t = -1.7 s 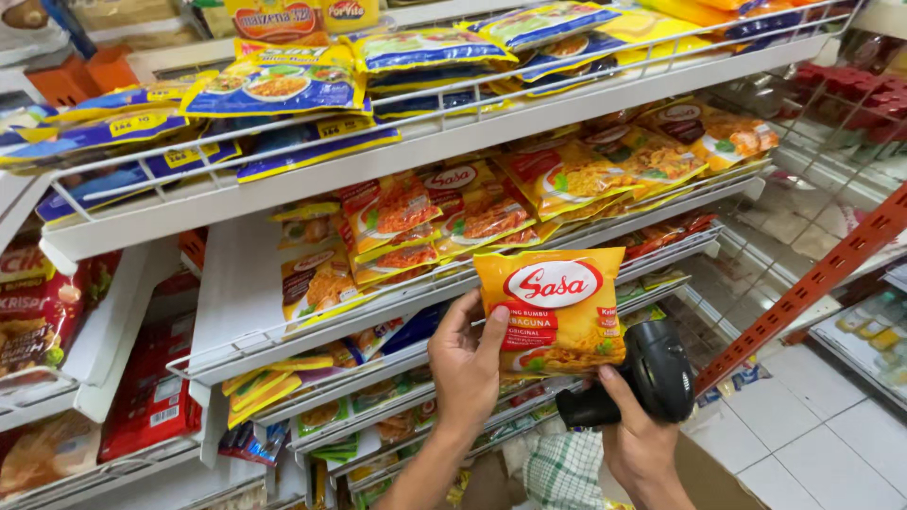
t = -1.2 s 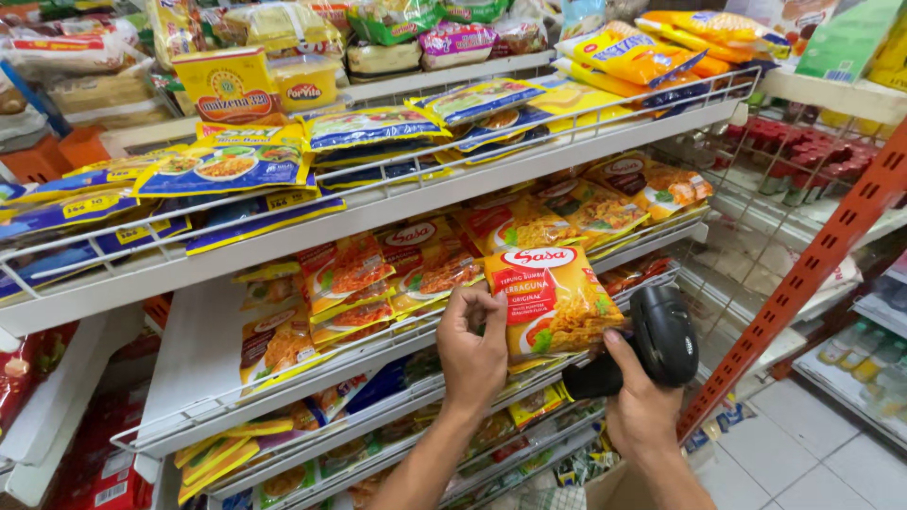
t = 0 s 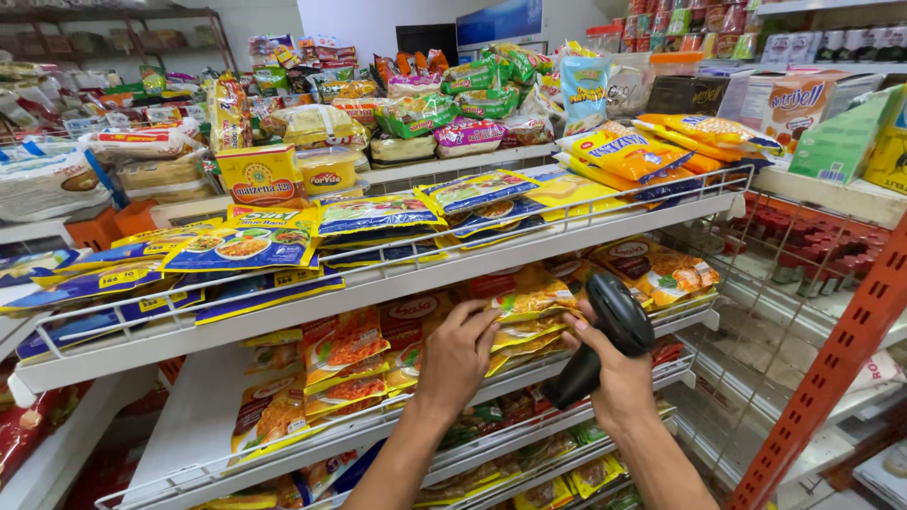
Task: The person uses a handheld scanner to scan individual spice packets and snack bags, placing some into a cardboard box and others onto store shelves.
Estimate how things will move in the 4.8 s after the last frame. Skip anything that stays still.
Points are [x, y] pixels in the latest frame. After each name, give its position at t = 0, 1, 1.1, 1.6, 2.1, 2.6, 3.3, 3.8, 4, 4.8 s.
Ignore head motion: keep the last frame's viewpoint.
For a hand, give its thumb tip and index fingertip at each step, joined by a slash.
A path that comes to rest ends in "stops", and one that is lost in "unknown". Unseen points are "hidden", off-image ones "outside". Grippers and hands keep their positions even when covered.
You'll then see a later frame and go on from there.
black handheld barcode scanner: [612, 320] [702, 496] outside outside outside outside outside outside outside outside
yellow Sasa packet with red label: [534, 300] [559, 285] [559, 285] hidden hidden hidden hidden hidden hidden hidden
left hand: [497, 325]/[498, 309] [653, 492]/[658, 476] outside/[671, 509] outside outside outside outside outside outside outside
right hand: [582, 326]/[591, 300] [670, 502]/[678, 478] outside outside outside outside outside outside outside outside

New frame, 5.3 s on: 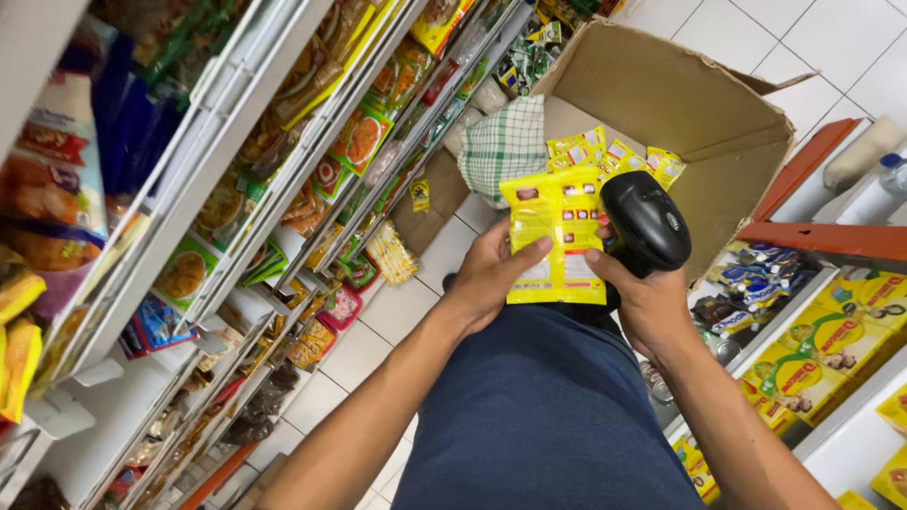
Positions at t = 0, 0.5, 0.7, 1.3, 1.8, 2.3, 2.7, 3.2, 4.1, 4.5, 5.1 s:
black handheld barcode scanner: [643, 224] [574, 287] [579, 281] [583, 194] [556, 178] [531, 183] [514, 191] [504, 186] [472, 221] [439, 233] [430, 312]
yellow Sasa Kentucky packet with maroon label: [557, 237] [519, 191] [519, 193] [530, 180] [510, 220] [479, 236] [467, 249] [455, 246] [435, 272] [402, 279] [352, 263]
left hand: [546, 244]/[551, 218] [516, 207]/[499, 169] [515, 211]/[496, 171] [519, 213]/[522, 175] [479, 231]/[478, 210] [466, 244]/[448, 219] [429, 247]/[446, 227] [418, 247]/[432, 224] [401, 272]/[417, 253] [395, 280]/[372, 268] [353, 286]/[369, 261]
right hand: [591, 255]/[608, 222] [558, 324]/[562, 285] [558, 316]/[561, 281] [536, 227]/[553, 200] [533, 213]/[523, 186] [499, 229]/[499, 191] [483, 244]/[478, 197] [481, 241]/[479, 194] [452, 263]/[446, 228] [417, 280]/[411, 240] [433, 347]/[440, 334]

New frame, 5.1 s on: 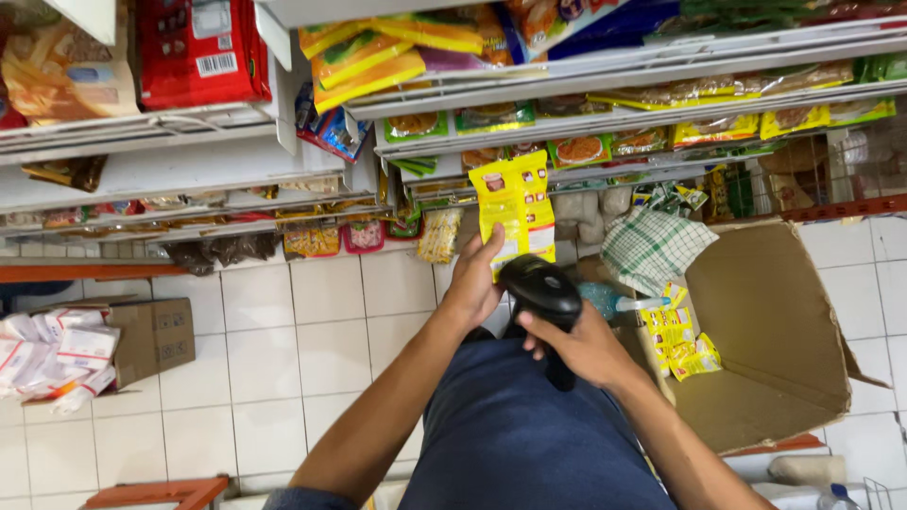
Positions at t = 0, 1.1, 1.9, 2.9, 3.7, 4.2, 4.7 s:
black handheld barcode scanner: [541, 295] [645, 145] outside [701, 308] [623, 318] [607, 297] [601, 299]
yellow Sasa Kentucky packet with maroon label: [514, 213] [485, 80] outside hidden hidden hidden hidden
left hand: [496, 228]/[516, 223] [441, 127]/[413, 45] outside [682, 294]/[685, 292] [647, 302]/[653, 295] [657, 305]/[664, 289] [671, 295]/[677, 282]
right hand: [524, 320]/[527, 316] [557, 174]/[572, 144] [581, 9]/outside [674, 301]/[682, 291] [612, 325]/[617, 321] [606, 318]/[608, 308] [600, 320]/[602, 309]

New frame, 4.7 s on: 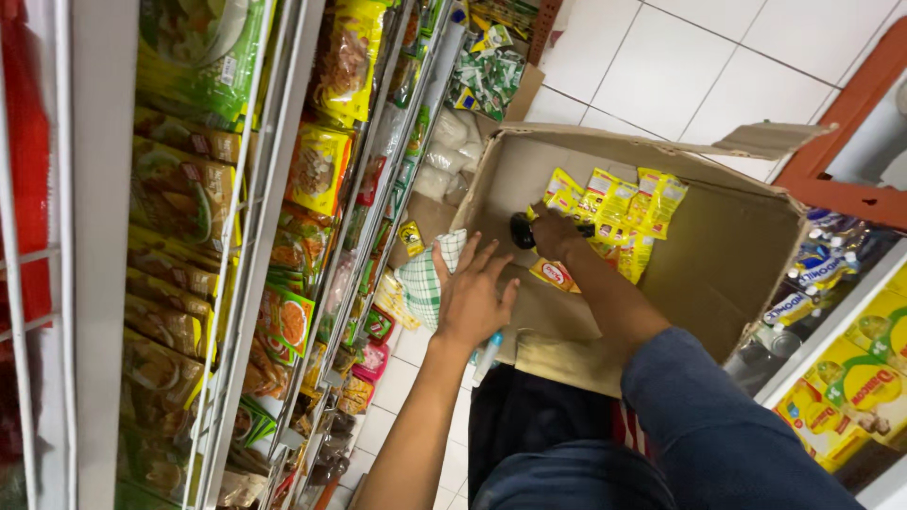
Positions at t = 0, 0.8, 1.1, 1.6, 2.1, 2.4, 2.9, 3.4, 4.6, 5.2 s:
black handheld barcode scanner: [526, 231] [592, 287] [580, 310] [508, 296] [577, 235] [602, 243] [589, 265] [589, 261] [482, 262] [452, 375]
yellow Sasa packet with red label: hidden hidden [469, 338] [442, 389] [426, 370] [500, 364] [508, 364] [446, 314] [390, 403] [383, 428]
yellow Sasa packet with red label: hidden [518, 267] [504, 287] [471, 318] [536, 254] [554, 257] [552, 287] [553, 283] [458, 282] [429, 349]
green and white checkered cloth: [425, 279] [425, 279] [425, 279] [425, 279] [425, 279] [425, 279] [425, 279] [425, 279] [425, 279] [403, 360]
left hand: [514, 283]/[508, 256] [451, 281]/[470, 266] [480, 339]/[461, 288] [458, 386]/[439, 355] [399, 386]/[406, 360] [480, 370]/[488, 348] [500, 363]/[505, 350] [423, 331]/[431, 310] [361, 429]/[368, 391] [360, 464]/[362, 422]
right hand: [545, 250]/[538, 234] [569, 325]/[563, 283] [559, 347]/[550, 315] [491, 339]/[492, 312] [555, 278]/[553, 242] [572, 280]/[574, 244] [565, 301]/[563, 275] [572, 301]/[564, 267] [475, 291]/[478, 278] [449, 410]/[440, 387]

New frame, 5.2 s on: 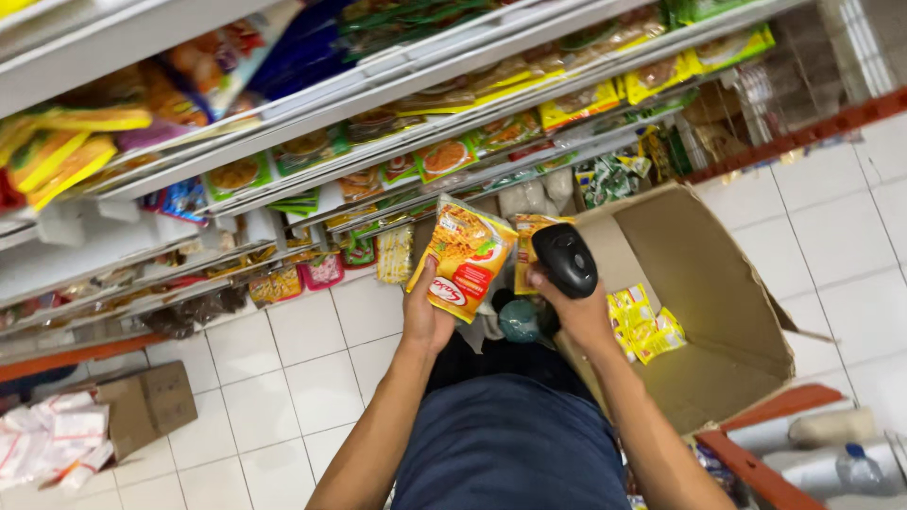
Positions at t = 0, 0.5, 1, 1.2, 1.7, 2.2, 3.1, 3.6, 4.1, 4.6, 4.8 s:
black handheld barcode scanner: [564, 261] [529, 247] [386, 245] [312, 308] [267, 325] [306, 304] [300, 343] [317, 334] [336, 357] [396, 304] [410, 291]
yellow Sasa packet with red label: [463, 258] [400, 275] [342, 292] [248, 323] [216, 358] [143, 426] [299, 375] [307, 361] [304, 353] [335, 355] [359, 316]
yellow Sasa packet with red label: [531, 248] [550, 244] stops
green and white checkered cloth: [513, 240] [466, 258] [332, 257] [246, 309] [225, 374] [245, 342] [328, 428] [300, 426] [254, 350] [199, 354] [271, 368]
left hand: [429, 260]/[446, 243] [360, 286]/[378, 272] [350, 321]/[358, 299] [256, 330]/[254, 301] [212, 367]/[219, 351] [163, 412]/[169, 390] [333, 350]/[348, 355] [299, 356]/[312, 348] [301, 353]/[312, 339] [302, 381]/[301, 364] [296, 347]/[282, 318]
right hand: [535, 281]/[539, 264] [489, 267]/[502, 241] [361, 278]/[372, 264] [295, 343]/[298, 320] [255, 372]/[253, 328] [294, 340]/[300, 327] [282, 376]/[290, 354] [298, 364]/[310, 339] [322, 388]/[337, 376] [375, 340]/[384, 316] [382, 331]/[391, 305]

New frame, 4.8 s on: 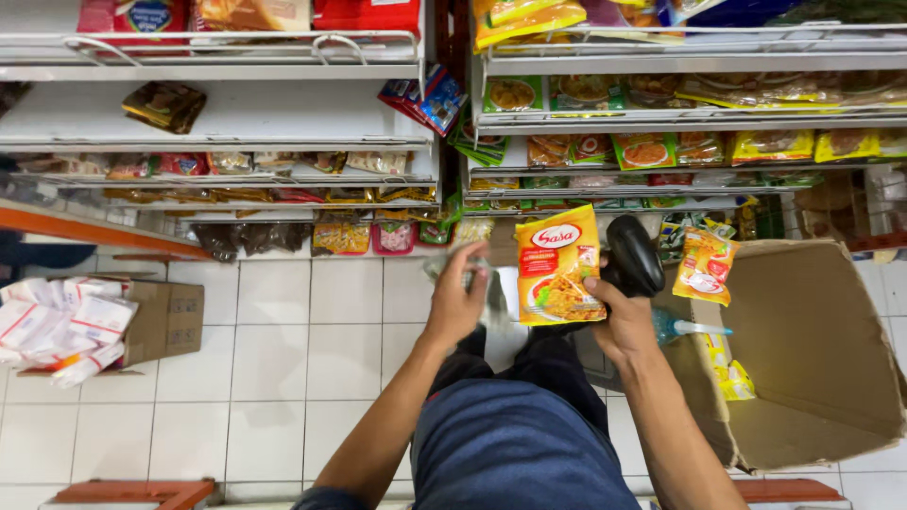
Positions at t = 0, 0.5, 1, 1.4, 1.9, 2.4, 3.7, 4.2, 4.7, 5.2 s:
black handheld barcode scanner: [632, 258] [652, 245] [711, 174] outside outside outside [702, 305] [676, 307] [645, 306] [642, 290]
yellow Sasa packet with red label: [560, 266] [572, 252] [589, 112] outside outside outside hidden hidden hidden hidden
yellow Sasa packet with red label: [706, 265] [706, 265] [706, 265] [706, 265] hidden hidden [697, 270] [638, 286] [588, 276] [577, 282]
green and white checkered cloth: [478, 283] [500, 231] [546, 225] [532, 113] [505, 69] [491, 114] [575, 335] [549, 265] [561, 351] [534, 360]
left hand: [484, 274]/[481, 244] [545, 243]/[543, 233] [553, 135]/[523, 92] outside outside outside [619, 292]/[620, 289] [623, 306]/[644, 263] [586, 293]/[586, 284] [564, 314]/[565, 287]
right hand: [584, 286]/[597, 266] [598, 261]/[618, 234] [625, 184]/[653, 160] [676, 15]/outside outside outside [692, 292]/[686, 289] [648, 319]/[660, 300] [615, 321]/[625, 305] [605, 309]/[617, 278]

